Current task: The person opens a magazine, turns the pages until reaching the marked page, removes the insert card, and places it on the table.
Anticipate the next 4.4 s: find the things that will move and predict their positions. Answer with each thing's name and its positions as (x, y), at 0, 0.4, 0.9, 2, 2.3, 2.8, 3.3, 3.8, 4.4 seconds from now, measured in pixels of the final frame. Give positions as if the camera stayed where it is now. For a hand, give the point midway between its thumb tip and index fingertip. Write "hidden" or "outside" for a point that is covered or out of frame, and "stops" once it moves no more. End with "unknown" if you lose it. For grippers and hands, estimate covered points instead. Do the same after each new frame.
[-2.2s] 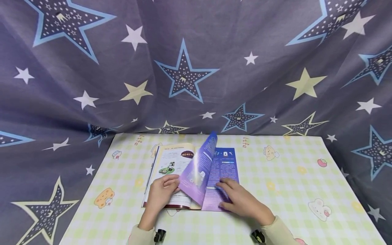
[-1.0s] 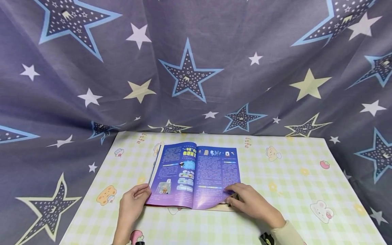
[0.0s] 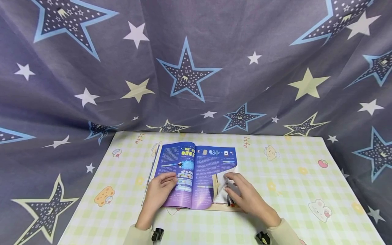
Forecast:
left hand: (172, 175) (192, 174) (200, 178) (145, 187) (142, 187) (142, 185) (151, 181) (172, 175) (193, 177)
right hand: (220, 181) (214, 183) (211, 184) (211, 199) (213, 200) (222, 191) (224, 181) (218, 181) (210, 186)

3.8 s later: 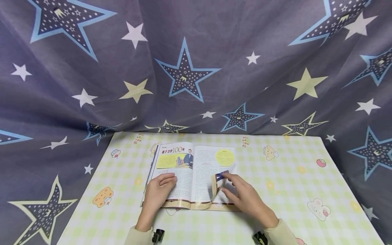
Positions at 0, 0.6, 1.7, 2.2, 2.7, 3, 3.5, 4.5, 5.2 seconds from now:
left hand: (171, 175) (192, 177) (150, 185) (140, 188) (138, 186) (140, 184) (152, 180) (193, 179) (166, 181)
right hand: (217, 181) (210, 187) (208, 199) (211, 202) (217, 202) (220, 196) (226, 181) (208, 182) (205, 188)

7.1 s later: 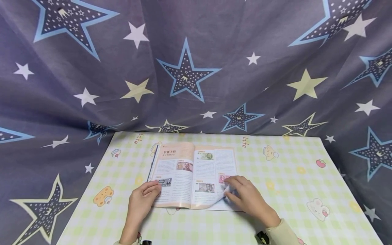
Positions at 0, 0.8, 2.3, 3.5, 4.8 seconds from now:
left hand: (156, 183) (177, 177) (143, 187) (147, 183) (170, 178)
right hand: (219, 186) (211, 183) (192, 199) (192, 198) (222, 173)

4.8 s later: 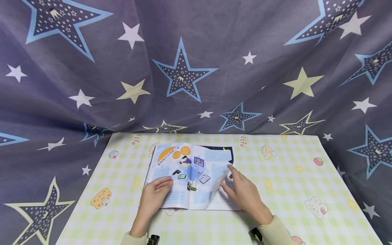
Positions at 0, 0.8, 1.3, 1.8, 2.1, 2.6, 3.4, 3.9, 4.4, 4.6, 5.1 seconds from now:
left hand: (168, 179) (187, 180) (165, 181) (137, 185) (137, 183) (144, 182) (165, 178) (186, 180) (165, 182) (153, 184) (139, 188)
right hand: (219, 173) (199, 178) (198, 183) (191, 199) (192, 199) (208, 198) (211, 175) (196, 182) (194, 187) (193, 195) (191, 199)

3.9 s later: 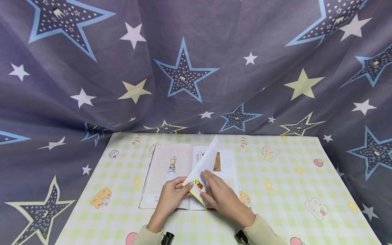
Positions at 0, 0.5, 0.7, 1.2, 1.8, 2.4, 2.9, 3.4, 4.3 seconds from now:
left hand: (187, 180) (166, 182) (153, 184) (140, 188) (138, 187) (145, 185) (157, 181) (176, 177) (173, 180)
right hand: (197, 182) (195, 187) (194, 195) (192, 199) (201, 199) (217, 184) (218, 178) (204, 181) (197, 184)

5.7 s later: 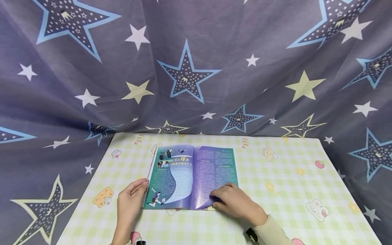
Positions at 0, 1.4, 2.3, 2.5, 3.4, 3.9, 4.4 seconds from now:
left hand: (143, 178) (183, 178) (172, 182) (153, 184) (146, 182) (151, 181) (160, 179)
right hand: (207, 198) (206, 180) (200, 183) (197, 191) (201, 198) (217, 185) (220, 177)

